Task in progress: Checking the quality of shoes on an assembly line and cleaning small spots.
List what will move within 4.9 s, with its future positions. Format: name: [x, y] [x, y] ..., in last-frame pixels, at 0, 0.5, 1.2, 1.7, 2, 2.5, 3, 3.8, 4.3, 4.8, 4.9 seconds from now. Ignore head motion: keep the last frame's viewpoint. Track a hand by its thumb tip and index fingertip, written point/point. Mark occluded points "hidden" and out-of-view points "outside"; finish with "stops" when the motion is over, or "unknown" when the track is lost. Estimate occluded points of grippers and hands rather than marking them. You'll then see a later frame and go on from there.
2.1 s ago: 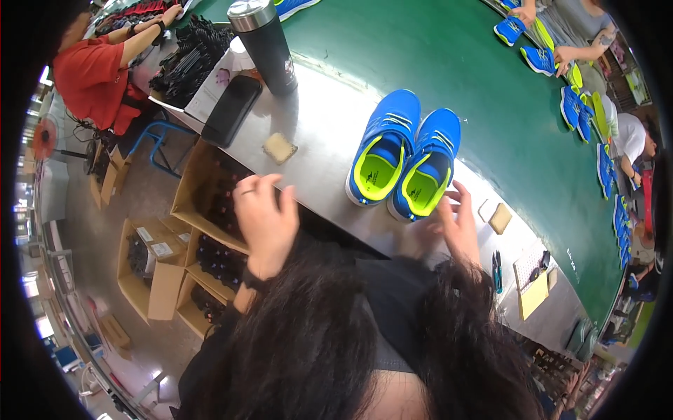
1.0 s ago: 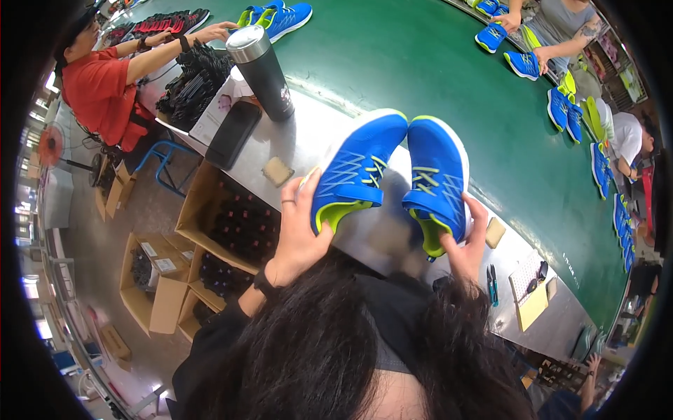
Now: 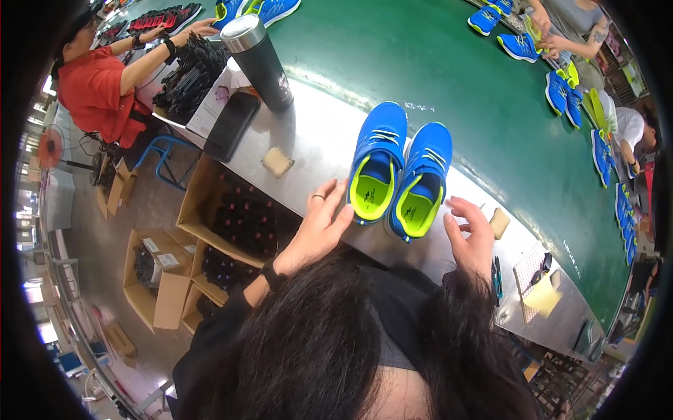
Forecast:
blue sneaker with lime lining: [377, 161] [379, 150] [282, 7] stops
blue sneaker with lime lining: [423, 180] [430, 149] [315, 12] stops
blue sneaker with lime lining: [518, 47] [518, 47] [518, 47] [513, 42] [503, 38] [508, 120] [487, 110] [411, 191] [399, 195] [394, 184] [392, 186]
blue sneaker with lime lining: [485, 19] [485, 19] [485, 19] [474, 14] [472, 25] [493, 162] [490, 160] [459, 207] [459, 210] [479, 200] [474, 202]
left hand: [350, 209]/[346, 180] [339, 194]/[341, 189] [338, 197]/[341, 194] [409, 180]/[409, 174] [365, 196]/[363, 189] [356, 213]/[358, 206] [357, 229]/[361, 226] [394, 222]/[375, 192] [367, 237]/[387, 213] [357, 235]/[356, 180] [360, 235]/[358, 184]
right hand: [444, 218]/[448, 199] [387, 196]/[399, 169] [415, 18]/[422, 14] [470, 25]/[498, 37] [478, 47]/[494, 47] [528, 152]/[531, 143] [495, 139]/[492, 133] [449, 235]/[488, 202] [456, 253]/[452, 225] [470, 250]/[503, 209] [466, 251]/[499, 214]

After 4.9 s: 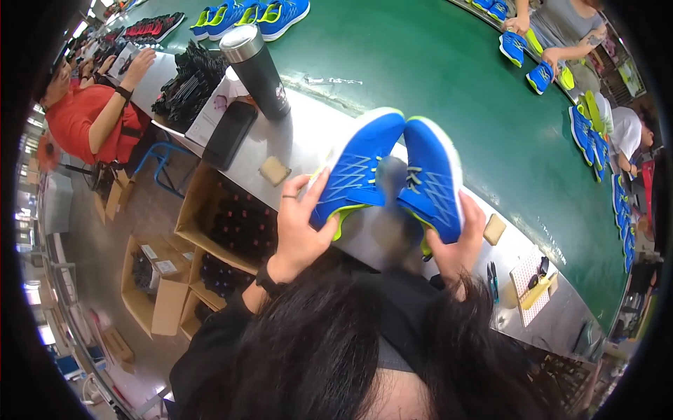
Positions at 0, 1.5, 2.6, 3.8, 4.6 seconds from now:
blue sneaker with lime lining: [356, 171] [375, 185] stops
blue sneaker with lime lining: [432, 182] [417, 200] stops
left hand: [333, 216]/[328, 171] [322, 202]/[321, 202] [345, 202]/[345, 199] [274, 200]/[271, 201] [279, 231]/[275, 221]
right hand: [433, 228]/[460, 192] [488, 254]/[494, 249] [463, 245]/[470, 233] [436, 228]/[449, 218] [429, 226]/[444, 216]

